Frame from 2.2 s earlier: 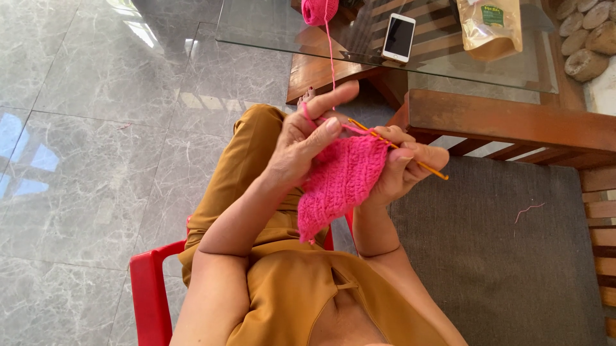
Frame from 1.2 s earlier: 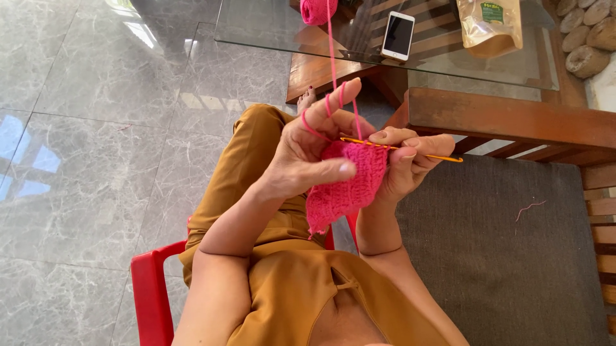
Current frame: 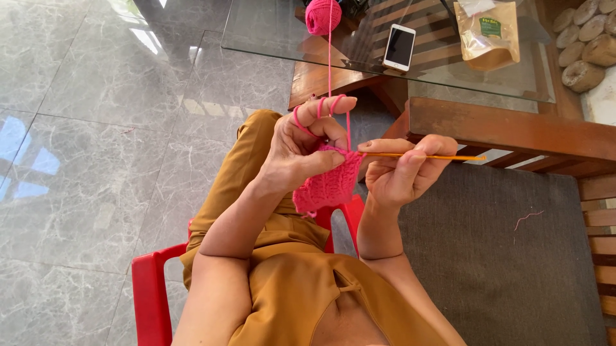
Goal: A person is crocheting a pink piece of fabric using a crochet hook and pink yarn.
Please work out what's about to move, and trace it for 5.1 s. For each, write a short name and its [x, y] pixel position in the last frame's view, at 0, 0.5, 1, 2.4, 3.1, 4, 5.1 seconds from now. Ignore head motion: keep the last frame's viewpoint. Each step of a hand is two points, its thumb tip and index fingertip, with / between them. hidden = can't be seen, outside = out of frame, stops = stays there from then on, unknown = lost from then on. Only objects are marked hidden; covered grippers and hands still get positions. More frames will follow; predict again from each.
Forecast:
orange crochet hook: [416, 156] [390, 150] [383, 161] [405, 182] [397, 153] [387, 154] [387, 156]
pink crocheted fabric piece: [330, 180] [347, 188] [345, 184] [337, 178] [339, 188] [350, 168] [345, 187]
left hand: [345, 161]/[348, 99] [371, 157]/[354, 101] [371, 149]/[351, 99] [349, 144]/[343, 121] [364, 154]/[357, 125] [361, 146]/[315, 63] [362, 156]/[315, 69]
right hand: [425, 155]/[424, 153] [389, 151]/[403, 150] [372, 163]/[386, 166] [414, 178]/[415, 178] [399, 154]/[404, 151] [380, 152]/[397, 158] [381, 153]/[396, 157]

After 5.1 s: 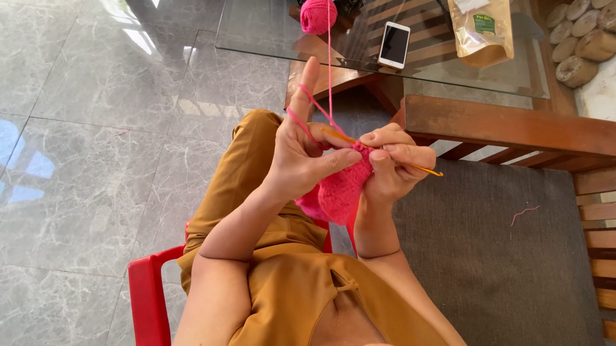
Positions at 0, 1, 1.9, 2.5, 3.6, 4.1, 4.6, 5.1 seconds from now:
orange crochet hook: [383, 152] [407, 158] [424, 169] [401, 184] [412, 128] [375, 125] [404, 109] [365, 123]
pink crocheted fabric piece: [342, 185] [340, 176] [325, 186] [318, 185] [331, 184] [336, 166] [347, 123] [329, 144]
left hand: [358, 152]/[309, 65] [344, 148]/[310, 63] [348, 159]/[348, 102] [339, 149]/[339, 104] [357, 160]/[356, 127] [357, 159]/[345, 91] [272, 112]/[252, 89] [325, 144]/[341, 125]
right hand: [377, 149]/[392, 153] [412, 160]/[421, 154] [428, 175]/[434, 167] [395, 190]/[401, 186] [420, 123]/[420, 121] [385, 120]/[390, 124] [417, 109]/[418, 116] [365, 122]/[378, 128]

